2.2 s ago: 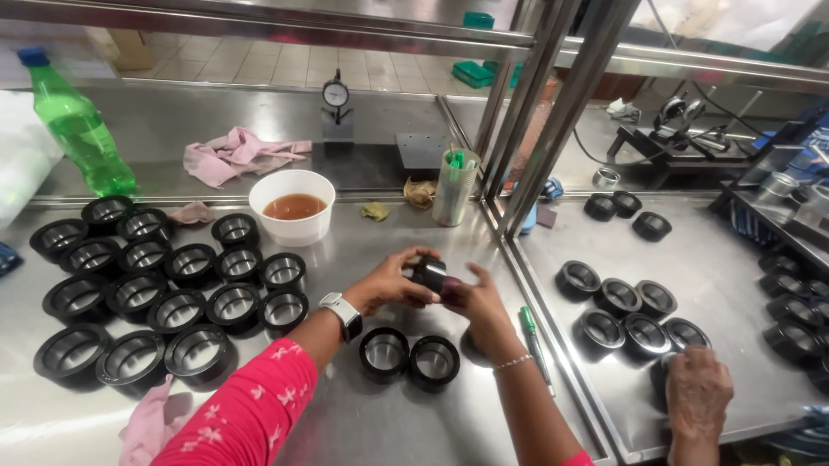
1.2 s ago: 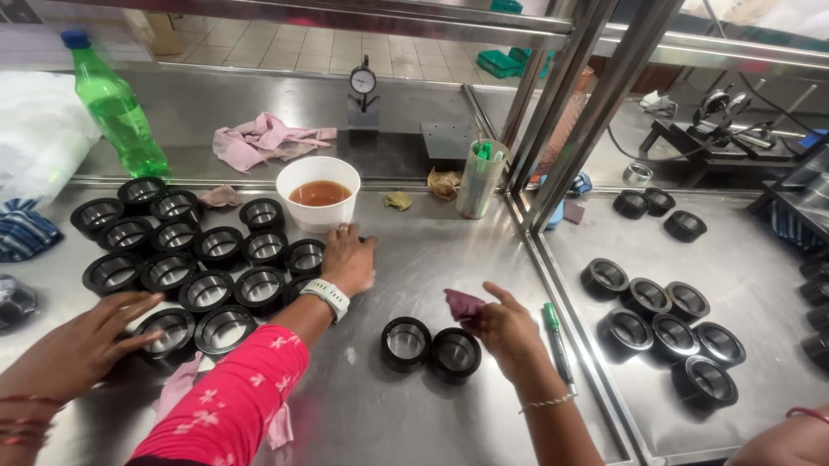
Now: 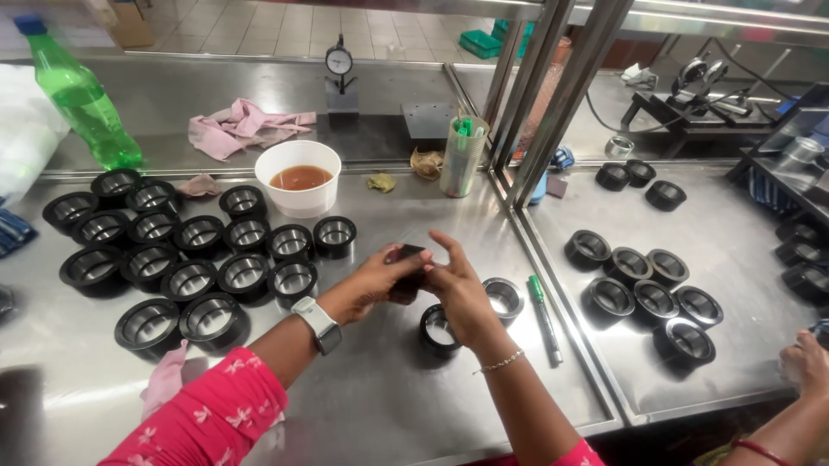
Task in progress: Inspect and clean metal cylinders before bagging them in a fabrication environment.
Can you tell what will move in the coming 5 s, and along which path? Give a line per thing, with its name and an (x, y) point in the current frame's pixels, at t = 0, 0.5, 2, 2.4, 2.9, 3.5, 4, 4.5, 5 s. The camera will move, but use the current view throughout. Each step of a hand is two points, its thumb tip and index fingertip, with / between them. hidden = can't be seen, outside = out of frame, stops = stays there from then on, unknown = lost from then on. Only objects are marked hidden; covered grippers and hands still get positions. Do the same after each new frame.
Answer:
maroon cloth: (407, 290) (495, 292) (454, 312) (524, 299) (469, 305) (487, 208) (476, 201) stops
pink rag: (166, 381) (166, 381) (166, 381) (166, 381) (166, 381) (166, 381) (130, 381) (429, 317) (377, 243)
black metal cylinder: (409, 267) (332, 283) stops
black metal cylinder: (439, 331) (439, 331) (353, 254) (360, 251) (360, 251) (360, 251) (360, 251) (360, 251) (355, 246)
black metal cylinder: (500, 299) (500, 299) (500, 299) (485, 282) (463, 301) (386, 294) (369, 290) (369, 290) (374, 283)
left hand: (417, 244)/(422, 262) (426, 348)/(434, 284) (401, 286)/(407, 249) (473, 325)/(480, 280) (478, 298)/(465, 286) (404, 326)/(397, 274) (231, 269)/(231, 256) (313, 375)/(310, 356) (431, 364)/(428, 323)
right hand: (438, 264)/(438, 235) (517, 297)/(507, 279) (485, 309)/(489, 299) (539, 297)/(545, 280) (486, 290)/(483, 266) (498, 206)/(509, 190) (238, 410)/(210, 382) (470, 326)/(464, 300) (401, 251)/(391, 221)

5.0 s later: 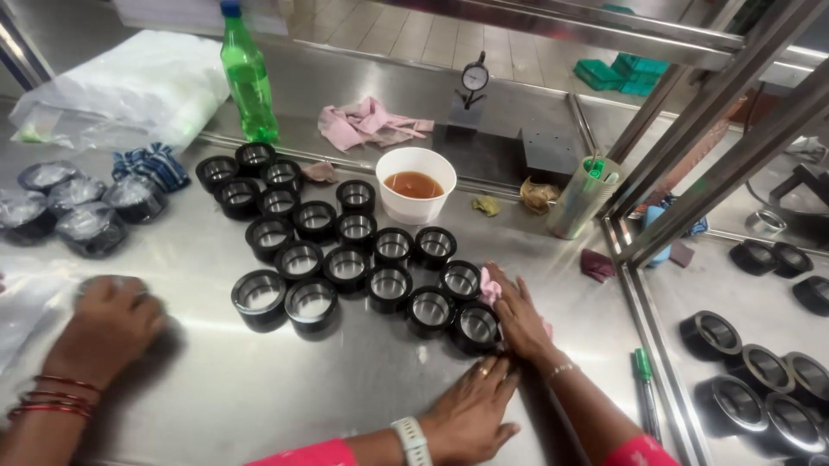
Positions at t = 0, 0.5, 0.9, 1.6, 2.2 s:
pink rag: (492, 287) (448, 264) (406, 254) (334, 241) (319, 236)
black metal cylinder: (434, 246) (423, 240) (384, 234) (314, 226) (285, 223)
black metal cylinder: (429, 311) (399, 322) (353, 352) (249, 345) (178, 356)
black metal cylinder: (460, 281) (420, 279) (388, 274) (324, 268) (285, 259)
black metal cylinder: (475, 326) (448, 316) (390, 314) (297, 307) (238, 298)
bunch of black metal cylinders: (308, 233) (306, 230) (294, 234) (244, 234) (224, 237)
left hand: (514, 429)/(516, 380) (526, 375)/(488, 313) (463, 370)/(430, 309) (360, 359)/(356, 300) (311, 322)/(311, 291)
right hand: (498, 294)/(492, 260) (454, 252)/(443, 229) (411, 250)/(399, 225) (340, 237)/(335, 212) (337, 219)/(325, 215)

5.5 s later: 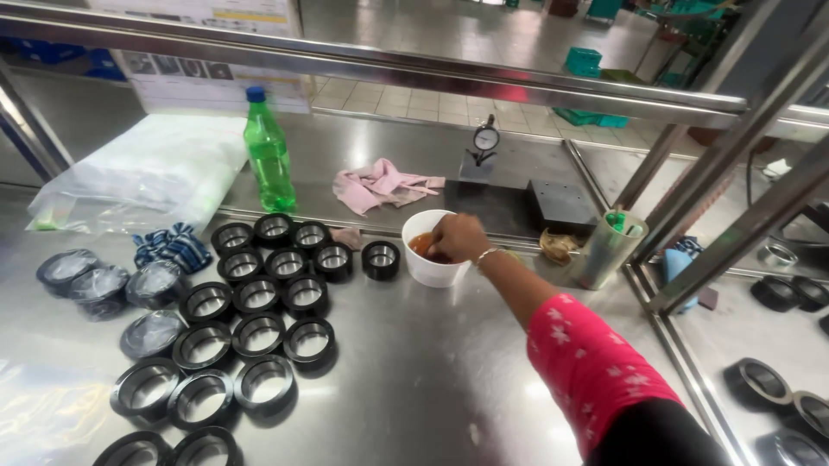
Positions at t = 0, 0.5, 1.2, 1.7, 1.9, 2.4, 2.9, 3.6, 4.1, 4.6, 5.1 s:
maroon cloth: (437, 250) (424, 249) (418, 260) (537, 302) (680, 399) outside outside (602, 442) outside outside (619, 428)
black metal cylinder: hidden hidden outside outside outside (737, 454) (667, 443) (442, 371) (403, 363) stops
black metal cylinder: hidden hidden (771, 384) (771, 384) (771, 384) (771, 384) (771, 384) (771, 384) (762, 372) (756, 414) (592, 414)
left hand: (89, 427)/(111, 406) (95, 288)/(113, 280) (213, 343)/(223, 335) (418, 443)/(419, 423) (610, 427)/(612, 395) (783, 451)/(774, 402) outside/(681, 432) (509, 393)/(481, 354) (770, 410)/(755, 332) (772, 444)/(787, 388) (621, 383)/(606, 426)
right hand: (436, 246)/(441, 237) (417, 257)/(427, 251) (422, 270)/(415, 266) (574, 295)/(545, 287) (723, 403)/(683, 381) outside (722, 450)/(707, 420) (638, 442)/(623, 408) outside outside/(810, 459) (648, 422)/(639, 392)

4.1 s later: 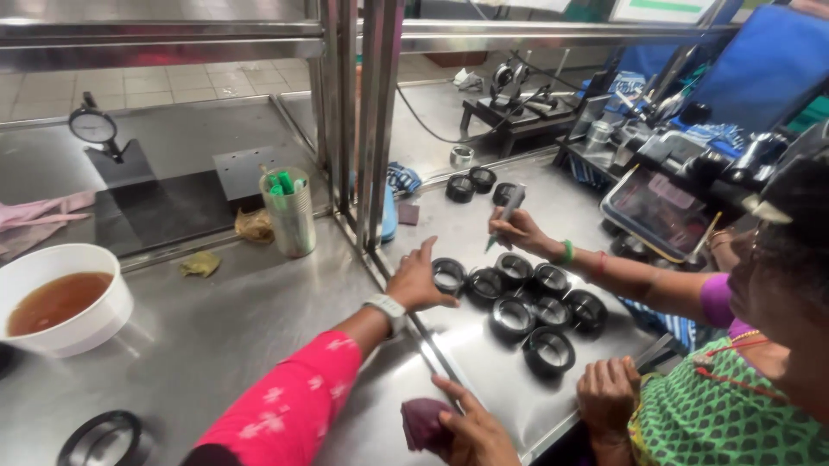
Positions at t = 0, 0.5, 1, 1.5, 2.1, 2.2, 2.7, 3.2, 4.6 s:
maroon cloth: (426, 425) (458, 358) (336, 398) (382, 414) (493, 433) (487, 433) (476, 407) (405, 381) (299, 368)
black metal cylinder: (447, 276) (428, 326) (316, 394) (231, 397) (124, 400) stops
black metal cylinder: (486, 286) (486, 286) (486, 286) (486, 286) (493, 289) (496, 288) (455, 298) (296, 361) (171, 420)
black metal cylinder: (512, 318) (512, 318) (512, 318) (512, 318) (512, 318) (512, 318) (456, 333) (336, 393) (300, 413)
left hand: (457, 306)/(438, 242) (438, 349)/(443, 292) (312, 360)/(329, 400) (238, 387)/(221, 354) (516, 312)/(503, 303) (513, 299)/(505, 297) (455, 324)/(444, 312) (328, 380)/(304, 377) (227, 411)/(204, 367)
right hand: (448, 412)/(436, 378) (478, 356)/(485, 333) (340, 387)/(343, 353) (397, 413)/(395, 370) (509, 440)/(511, 390) (509, 440)/(511, 392) (498, 413)/(494, 366) (426, 379)/(421, 343) (309, 368)/(312, 320)

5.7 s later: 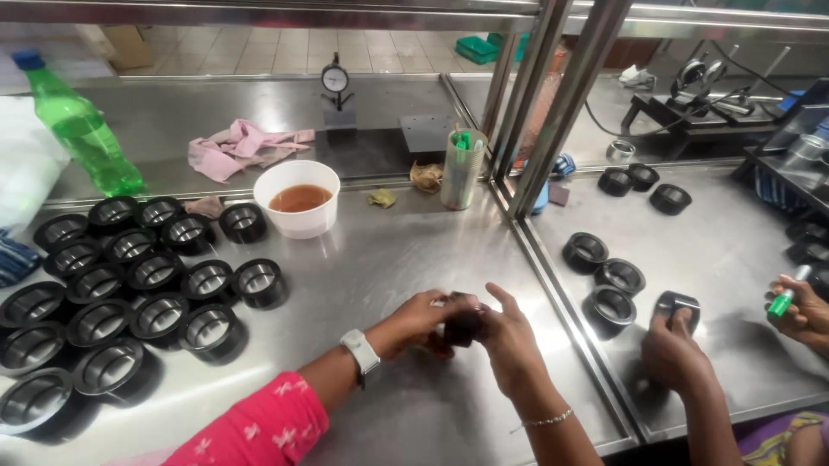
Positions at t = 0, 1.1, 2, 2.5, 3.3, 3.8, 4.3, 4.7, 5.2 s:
maroon cloth: (477, 321) (449, 351) (395, 281) (428, 276) (465, 302) (417, 302) (378, 295) (412, 295) (442, 281)
black metal cylinder: (460, 318) (137, 292) (137, 292) (137, 292) (137, 292) (137, 292) (137, 292) hidden hidden
black metal cylinder: hidden (398, 261) (362, 284) (344, 271) (233, 289) stops
black metal cylinder: hidden (402, 318) (402, 318) (402, 318) (412, 317) (394, 309) (345, 295) (282, 287) (282, 287)
black metal cylinder: hidden hidden hidden hidden (440, 295) (440, 295) (440, 295) (440, 295) (425, 274)
left hand: (475, 330)/(467, 307) (387, 286)/(402, 266) (382, 312)/(377, 256) (377, 287)/(359, 250) (419, 350)/(425, 285) (412, 310)/(398, 286) (365, 265)/(360, 274) (361, 294)/(353, 259) (430, 296)/(432, 255)
right hand: (486, 311)/(488, 290) (463, 351)/(464, 308) (396, 265)/(399, 246) (447, 279)/(452, 240) (484, 301)/(492, 267) (427, 295)/(429, 270) (388, 291)/(389, 261) (436, 286)/(424, 289) (451, 268)/(458, 252)

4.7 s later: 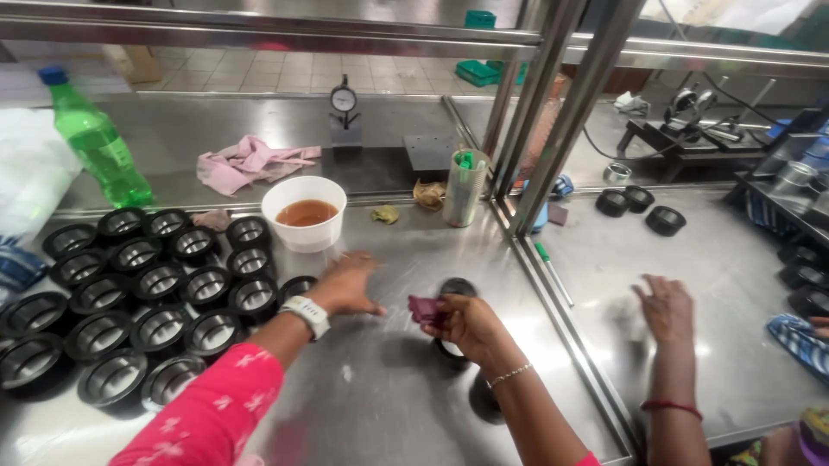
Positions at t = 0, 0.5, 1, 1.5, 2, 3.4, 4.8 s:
maroon cloth: (425, 309) (455, 296) (437, 285) (519, 303) (496, 310) (565, 332) (483, 231)
black metal cylinder: (456, 293) (447, 287) (423, 285) (326, 264) stops
black metal cylinder: (452, 349) (452, 349) (452, 349) (452, 349) (475, 308) (363, 283) (363, 283)
black metal cylinder: (487, 395) (487, 395) (487, 395) (487, 395) (487, 395) (507, 330) (314, 330)
left hand: (375, 307)/(367, 273) (445, 310)/(446, 271) (428, 260)/(434, 283) (431, 342)/(425, 282) (480, 331)/(476, 288) (517, 376)/(513, 335) (286, 354)/(272, 310)
right hand: (449, 302)/(437, 304) (464, 284)/(471, 269) (448, 283)/(448, 259) (534, 297)/(532, 284) (495, 314)/(499, 284) (584, 335)/(597, 309) (402, 264)/(404, 241)

